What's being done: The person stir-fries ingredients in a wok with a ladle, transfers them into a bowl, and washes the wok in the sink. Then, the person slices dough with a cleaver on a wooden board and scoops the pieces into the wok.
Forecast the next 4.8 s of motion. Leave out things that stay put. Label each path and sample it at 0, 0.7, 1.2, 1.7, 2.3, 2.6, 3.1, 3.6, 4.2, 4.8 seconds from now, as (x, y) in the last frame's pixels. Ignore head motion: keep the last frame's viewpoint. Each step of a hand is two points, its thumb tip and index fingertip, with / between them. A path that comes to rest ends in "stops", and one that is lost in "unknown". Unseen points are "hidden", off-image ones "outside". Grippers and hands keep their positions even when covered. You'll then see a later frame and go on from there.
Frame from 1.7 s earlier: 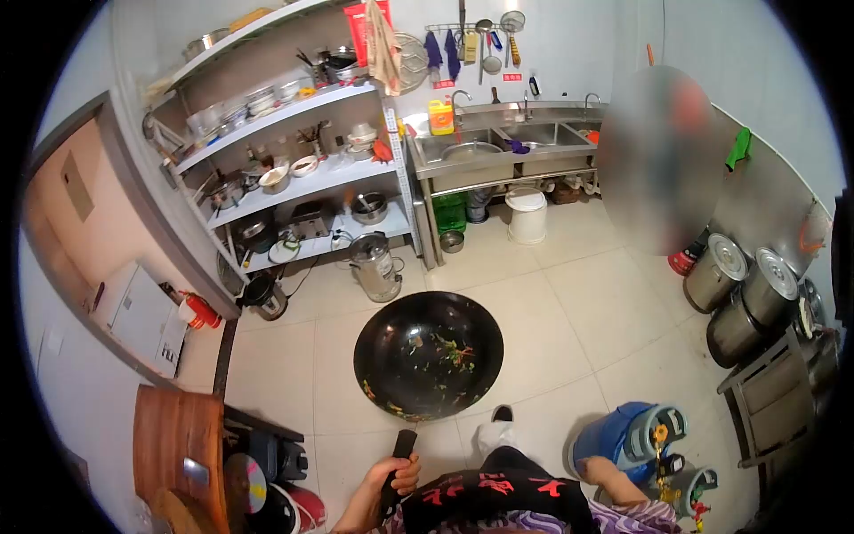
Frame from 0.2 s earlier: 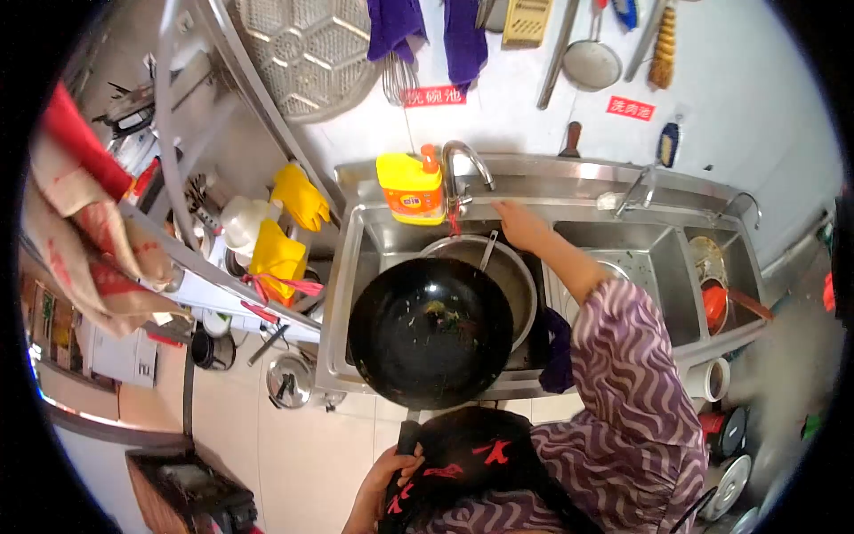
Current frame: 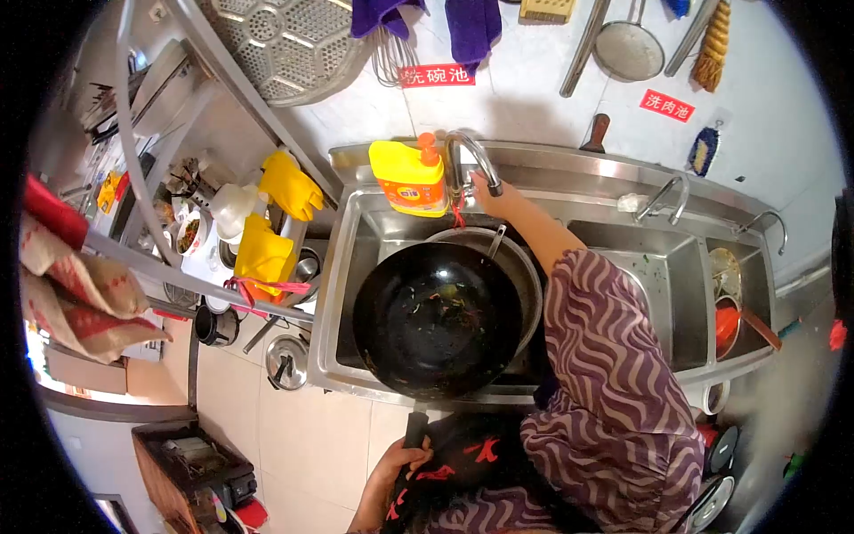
black wok: (438, 322) (482, 294) (507, 304) (522, 293) (530, 289) (542, 264) (546, 253) (538, 255) (526, 276) (496, 299)
left hand: (422, 451)/(426, 447) (447, 407)/(452, 406) (451, 422)/(449, 417) (461, 407)/(460, 402) (482, 392)/(479, 394) (501, 370)/(498, 375) (510, 344)/(513, 353) (512, 352)/(503, 361) (498, 383)/(490, 384) (485, 410)/(478, 413)
right hand: (476, 192)/(475, 180) (575, 205)/(566, 207) (626, 322)/(618, 317) (566, 394)/(558, 394) (476, 396)/(462, 401) (493, 371)/(482, 381) (499, 357)/(493, 370) (507, 367)/(492, 364) (617, 291)/(610, 281) (504, 205)/(504, 209)

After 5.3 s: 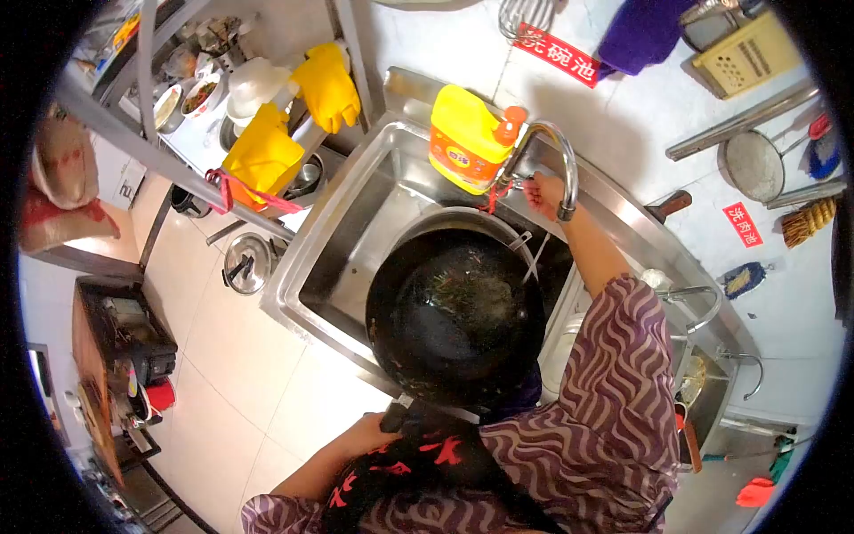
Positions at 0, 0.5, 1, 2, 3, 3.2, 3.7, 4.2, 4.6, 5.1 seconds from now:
black wok: (455, 318) (323, 357) (184, 444) outside hidden hidden hidden hidden hidden hidden
curved chrome faucet with lever: (538, 158) (513, 173) hidden hidden hidden hidden hidden hidden hidden hidden
left hand: (404, 436)/(399, 429) (293, 501)/(294, 495) outside outside unknown
right hand: (530, 174)/(523, 187) (567, 264)/(557, 259) (229, 409)/(230, 408) (149, 507)/(152, 510) unknown

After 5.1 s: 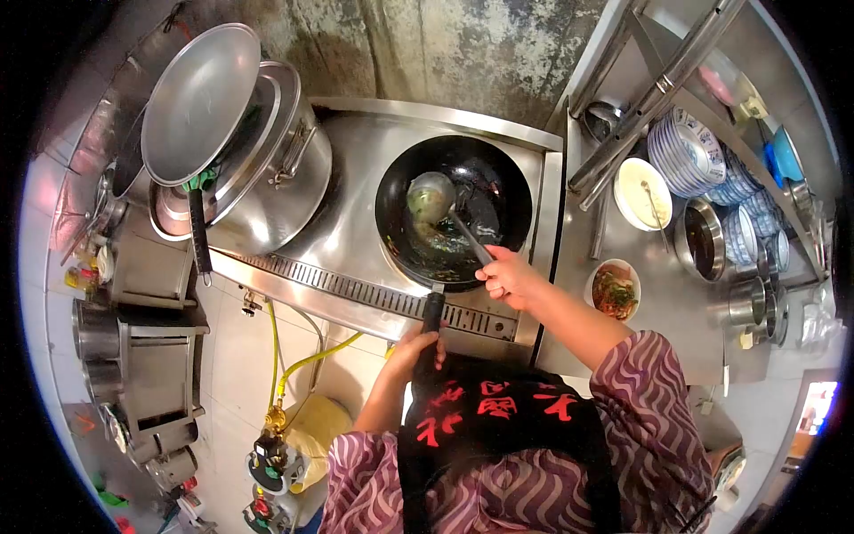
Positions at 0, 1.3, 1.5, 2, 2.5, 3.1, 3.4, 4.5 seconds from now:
long steel ladle: (451, 218) (497, 265) (483, 234) (469, 259) stops
blue stove lighter: (773, 164) (773, 164) (773, 164) (772, 151) (776, 206) (531, 284) (514, 274) (623, 300)
left hand: (435, 334)/(444, 326) (438, 334)/(444, 329) (440, 336)/(444, 333) (421, 331)/(433, 341) (402, 356)/(404, 361) (389, 335)/(392, 336) (392, 327)/(396, 337) (472, 313)/(473, 308)
right hand: (484, 272)/(480, 247) (574, 325)/(557, 295) (529, 304)/(528, 280) (773, 166)/(786, 158) (778, 243)/(781, 222) (558, 316)/(546, 296) (533, 303)/(529, 297) (656, 329)/(658, 317)

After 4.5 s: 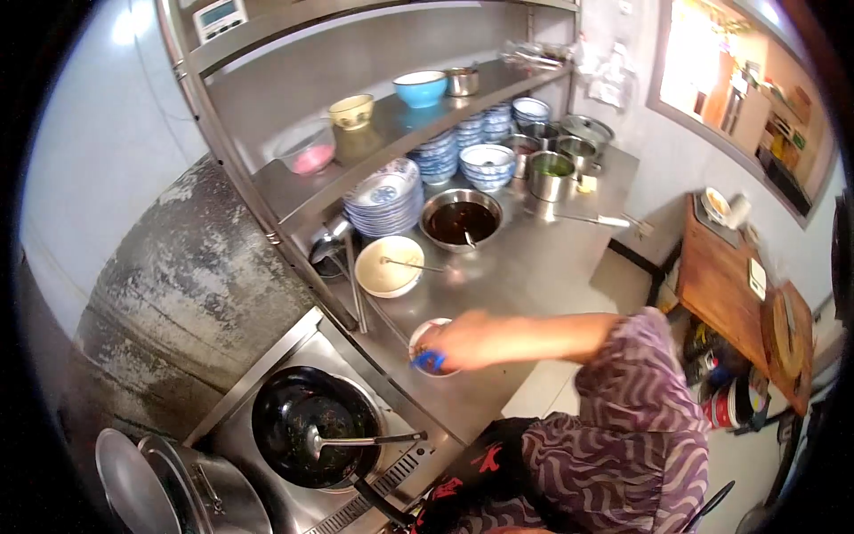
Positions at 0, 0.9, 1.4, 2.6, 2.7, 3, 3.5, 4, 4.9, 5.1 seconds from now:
blue stove lighter: (427, 359) (400, 109) (400, 109) hidden hidden hidden hidden hidden hidden hidden
left hand: (396, 462)/(394, 458) (419, 420)/(414, 413) (532, 409)/(527, 401) (750, 353)/(751, 355) (762, 368)/(764, 368) (760, 393)/(760, 393) (800, 418)/(799, 418) unknown
right hand: (439, 362)/(435, 351) (442, 273)/(427, 254) (608, 433)/(602, 425) (727, 395)/(723, 394) (740, 409)/(736, 408) (753, 437)/(750, 436) (754, 484)/(752, 483) unknown

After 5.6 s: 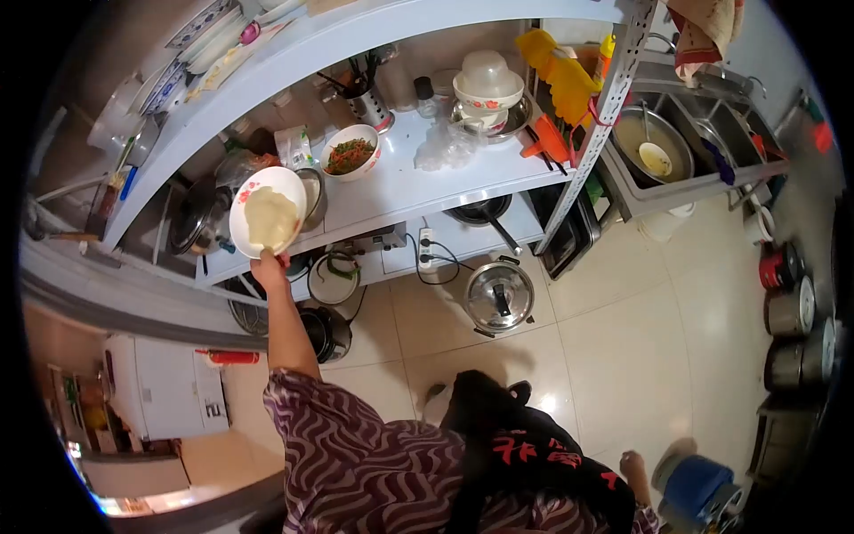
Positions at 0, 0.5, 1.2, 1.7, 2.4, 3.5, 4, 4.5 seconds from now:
white bowl with red flowers: (268, 212) (595, 252) (685, 129) (679, 101) (673, 105) (703, 446) outside outside
lump of pale dough: (271, 218) (612, 245) (693, 119) (685, 94) (678, 99) (713, 453) outside outside
left hand: (266, 248)/(271, 245) (551, 277)/(551, 274) (671, 146)/(667, 147) (674, 119)/(670, 119) (672, 121)/(664, 122) (721, 452)/(709, 456) outside outside
right hand: (622, 458)/(623, 454) (720, 251)/(716, 241) (680, 84)/(674, 75) (645, 68)/(638, 68) (641, 72)/(635, 71) (705, 397)/(693, 404) outside outside

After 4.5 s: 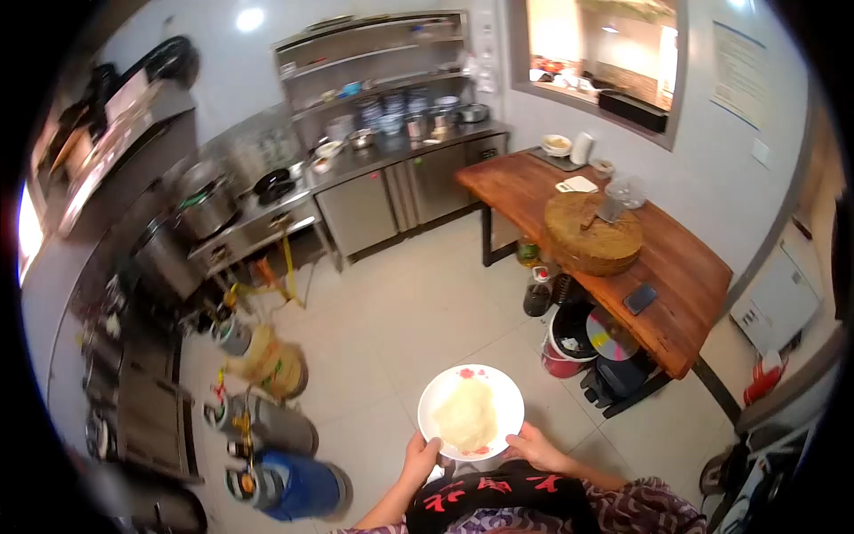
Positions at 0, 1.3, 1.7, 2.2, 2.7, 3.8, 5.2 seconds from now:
white bowl with red flowers: (470, 413) (492, 178) (511, 178) (502, 163) (502, 163) (506, 170) (506, 169)
lump of pale dough: (466, 414) (489, 178) (508, 178) (500, 162) (500, 162) (505, 169) (508, 171)
white-handled cleaver: hidden (424, 143) (424, 143) (424, 143) (420, 144) (508, 185) (505, 188)
left hand: (439, 438)/(441, 430) (413, 175)/(415, 180) (422, 160)/(423, 166) (418, 149)/(420, 153) (406, 127)/(404, 129) (502, 165)/(508, 163) (509, 166)/(511, 174)
right hand: (507, 435)/(501, 421) (493, 184)/(494, 185) (508, 181)/(511, 180) (477, 148)/(478, 144) (427, 141)/(425, 139) (489, 177)/(492, 182) (491, 179)/(495, 184)

